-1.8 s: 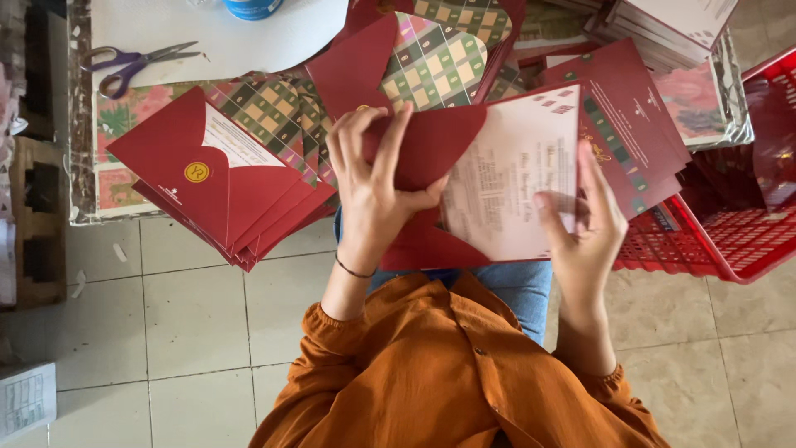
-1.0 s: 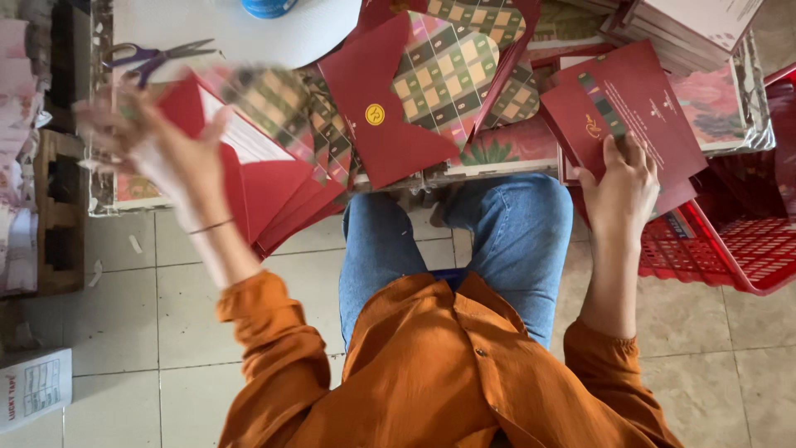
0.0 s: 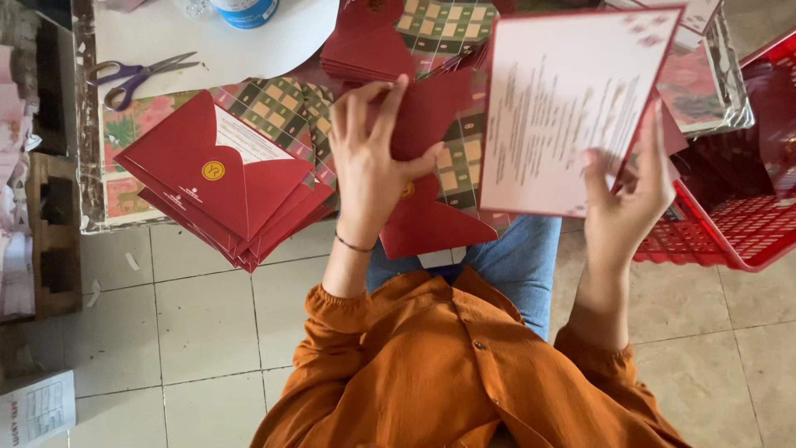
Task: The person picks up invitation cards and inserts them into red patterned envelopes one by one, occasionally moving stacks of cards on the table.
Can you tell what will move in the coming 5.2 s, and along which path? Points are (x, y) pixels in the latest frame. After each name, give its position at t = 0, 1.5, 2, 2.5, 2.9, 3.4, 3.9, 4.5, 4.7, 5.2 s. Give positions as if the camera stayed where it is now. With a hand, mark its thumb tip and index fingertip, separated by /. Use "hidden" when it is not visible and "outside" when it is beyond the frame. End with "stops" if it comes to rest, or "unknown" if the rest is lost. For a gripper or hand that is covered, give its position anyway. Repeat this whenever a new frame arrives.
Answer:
red patterned envelope: (435, 168) (248, 164) (248, 164) (248, 164) (248, 164) (248, 164) (248, 164) hidden hidden hidden
red and white invitation card: (570, 115) (273, 142) (273, 142) (273, 142) (273, 142) (273, 142) (273, 142) hidden hidden hidden
red patterned envelope: hidden hidden (416, 60) (422, 58) (446, 66) (432, 159) (475, 181) (260, 160) (234, 172) (234, 172)
red and white invitation card: hidden (610, 100) (610, 100) (610, 100) (701, 83) (558, 142) (493, 188) (272, 164) (257, 156) (257, 156)
red and white invitation card: hidden hidden hidden hidden (612, 107) (612, 107) (612, 107) (612, 107) (605, 111) (725, 124)
right hand: (591, 154)/(654, 119) (551, 138)/(600, 106) (571, 137)/(600, 108) (571, 143)/(597, 113) (722, 157)/(745, 133) (589, 175)/(647, 129) (501, 214)/(515, 171) (560, 147)/(594, 111) (571, 156)/(586, 120) (735, 170)/(791, 139)

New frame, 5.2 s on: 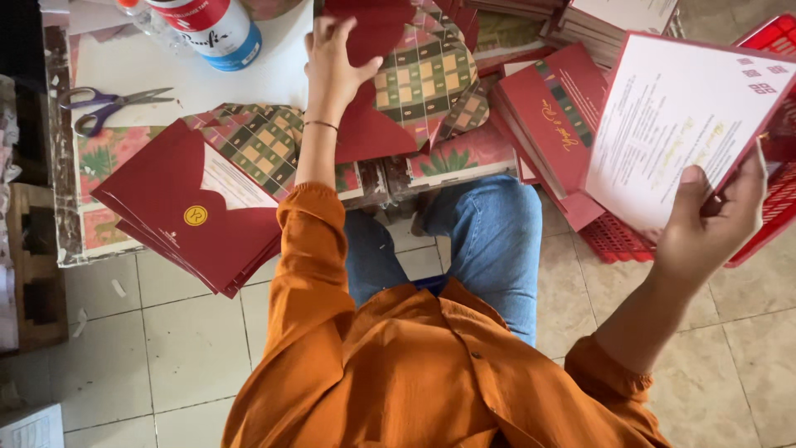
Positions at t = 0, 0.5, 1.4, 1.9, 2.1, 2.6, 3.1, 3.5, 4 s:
red patterned envelope: (379, 85) (393, 126) (440, 199) (225, 189) (216, 201) stops
red and white invitation card: (684, 137) (605, 153) (471, 199) (239, 177) (248, 185) (248, 185) (248, 185) (248, 185) hidden
red patterned envelope: hidden hidden (381, 91) (381, 91) (381, 91) (385, 92) (430, 183) (416, 199) (354, 191)
red and white invitation card: (553, 118) (553, 118) (553, 118) (553, 118) (553, 118) (666, 112) (550, 147) (490, 187) (367, 185)
left hand: (393, 58)/(361, 15) (403, 89)/(355, 52) (451, 196)/(401, 130) (216, 173)/(129, 138) (314, 135)/(221, 83) (404, 67)/(367, 29) (441, 163)/(409, 109) (444, 183)/(398, 118) (339, 181)/(283, 127)
right hand: (700, 178)/(750, 147) (630, 176)/(711, 139) (480, 219)/(502, 176) (541, 144)/(577, 106) (540, 155)/(579, 121) (709, 170)/(756, 130) (575, 170)/(633, 134) (522, 207)/(563, 166) (483, 196)/(480, 165)

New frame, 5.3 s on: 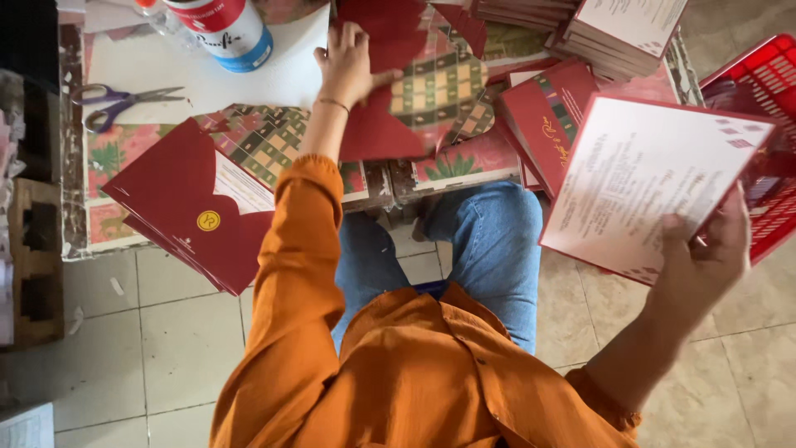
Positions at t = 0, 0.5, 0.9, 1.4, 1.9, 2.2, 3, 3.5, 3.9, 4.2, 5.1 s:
red patterned envelope: (398, 87) (429, 165) (432, 200) (409, 211) (272, 188) (222, 199) (222, 199) (222, 199) (222, 199) (222, 199) hidden
red and white invitation card: (649, 189) (599, 143) (566, 166) (482, 201) (273, 179) (243, 186) (243, 186) (243, 186) (243, 186) (243, 186) hidden
red patterned envelope: hidden (392, 76) (392, 76) (392, 76) (392, 76) (392, 76) (407, 103) (387, 154) (415, 206) (404, 201) (243, 183)
red and white invitation card: (547, 118) (547, 118) (547, 118) (547, 118) (547, 118) (547, 118) (588, 131) (632, 123) (528, 161) (498, 185) (255, 179)
red and white invitation card: hidden hidden hidden hidden hidden hidden hidden (550, 151) (550, 151) (550, 151) (574, 128)
left hand: (426, 74)/(370, 28) (443, 137)/(381, 83) (445, 184)/(388, 131) (429, 208)/(366, 142) (258, 167)/(171, 143) (302, 122)/(230, 115) (423, 46)/(392, 9) (369, 120)/(327, 90) (424, 176)/(390, 136) (429, 175)/(388, 130) (253, 130)/(153, 104)
right hand: (671, 215)/(723, 183) (617, 169)/(694, 135) (590, 197)/(660, 162) (512, 223)/(551, 176) (525, 169)/(543, 129) (538, 167)/(572, 137) (613, 147)/(608, 156) (654, 155)/(656, 161) (576, 180)/(625, 145) (547, 202)/(585, 168) (540, 185)/(582, 142)

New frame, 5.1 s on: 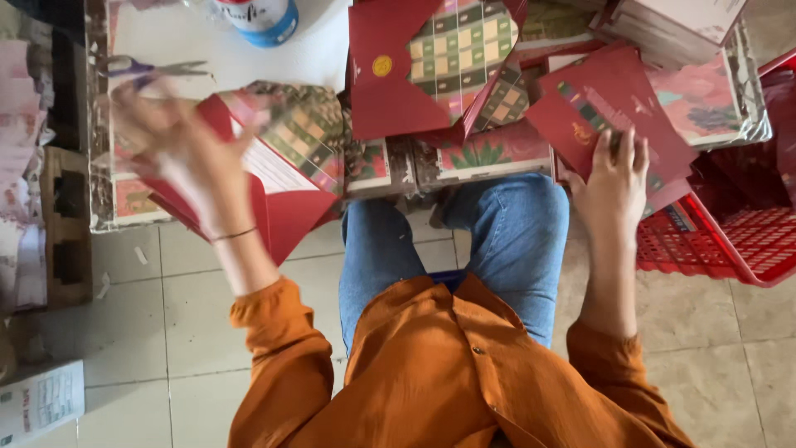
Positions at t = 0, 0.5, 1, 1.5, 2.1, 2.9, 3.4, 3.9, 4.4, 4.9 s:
red patterned envelope: (261, 168) (252, 181) (252, 181) (252, 181) hidden hidden hidden hidden hidden hidden
red patterned envelope: (417, 62) (416, 50) (440, 149) (478, 174) (267, 167) stops
red and white invitation card: (609, 122) (672, 143) (584, 128) (488, 186) (295, 149) stops
red patterned envelope: hidden hidden (410, 26) (410, 26) (410, 26) (419, 108) (424, 160) (424, 201) (419, 195) (411, 198)
red and white invitation card: hidden (607, 114) (607, 114) (607, 114) (607, 114) (658, 90) (626, 152) (676, 142) (594, 155) (512, 187)
left hand: (272, 112)/(173, 83) (440, 30)/outside (461, 125)/(434, 63) (478, 163)/(449, 99) (319, 98)/(257, 40) unknown
right hand: (565, 179)/(614, 135) (683, 201)/(697, 220) (589, 162)/(678, 122) (475, 217)/(497, 174) (563, 158)/(599, 126) (672, 190)/(669, 135) (619, 179)/(607, 182) (736, 173)/(741, 191) (661, 166)/(663, 163) (561, 190)/(598, 155)

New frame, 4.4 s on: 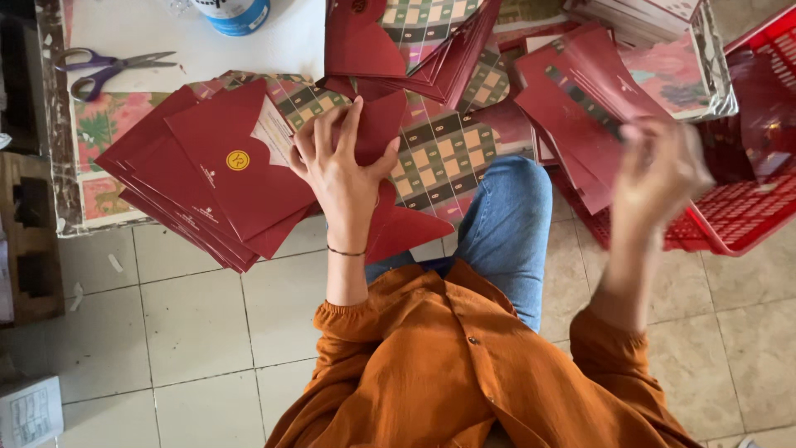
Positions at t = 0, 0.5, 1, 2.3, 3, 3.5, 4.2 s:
red patterned envelope: (404, 174) (396, 178) (398, 188) (214, 158) stops
red and white invitation card: (578, 118) (498, 156) (480, 175) (243, 136) stops
red patterned envelope: (383, 25) (383, 25) (383, 25) (386, 4) (424, 61) (446, 107) (414, 142)
red and white invitation card: hidden (600, 109) (600, 109) (572, 130) (682, 122) (637, 93) (497, 134)
left hand: (395, 142)/(362, 110) (408, 152)/(367, 110) (422, 161)/(381, 111) outside (467, 59)/outside (474, 82)/(449, 5) (450, 129)/(405, 52)
right hand: (639, 137)/(641, 134) (545, 164)/(580, 126) (526, 183)/(547, 148) (534, 180)/(554, 140) (758, 187)/(785, 171) (662, 124)/(770, 73) (509, 168)/(564, 111)

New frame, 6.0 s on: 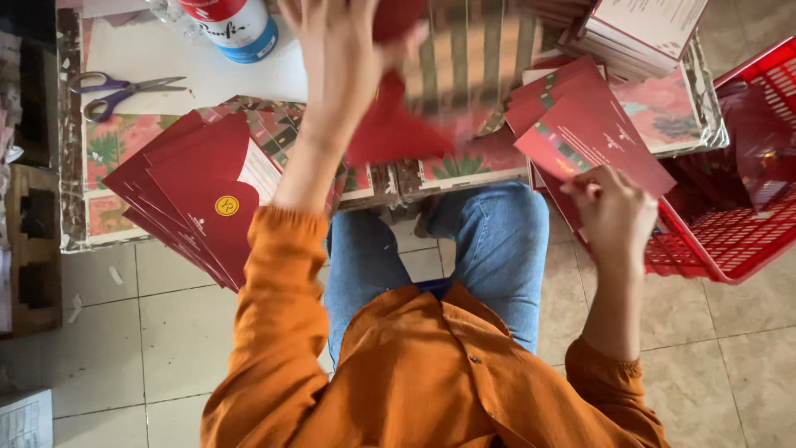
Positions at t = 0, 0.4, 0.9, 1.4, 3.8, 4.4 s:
red patterned envelope: (417, 75) (403, 194) (396, 215) (420, 224) (252, 195) (252, 195)
red and white invitation card: (595, 143) (593, 161) (493, 201) (428, 226) (320, 202) (320, 202)
stack of red patterned envelopes: (394, 90) (394, 90) (394, 90) (394, 90) (389, 65) (394, 82)
left hand: (430, 24)/outside (446, 171)/(408, 106) (440, 190)/(411, 128) (427, 221)/(386, 156) outside (460, 92)/(447, 7)
right hand: (567, 189)/(580, 191) (626, 181)/(695, 137) (527, 218)/(566, 177) (429, 252)/(438, 202) (539, 178)/(577, 148) (548, 189)/(559, 167)

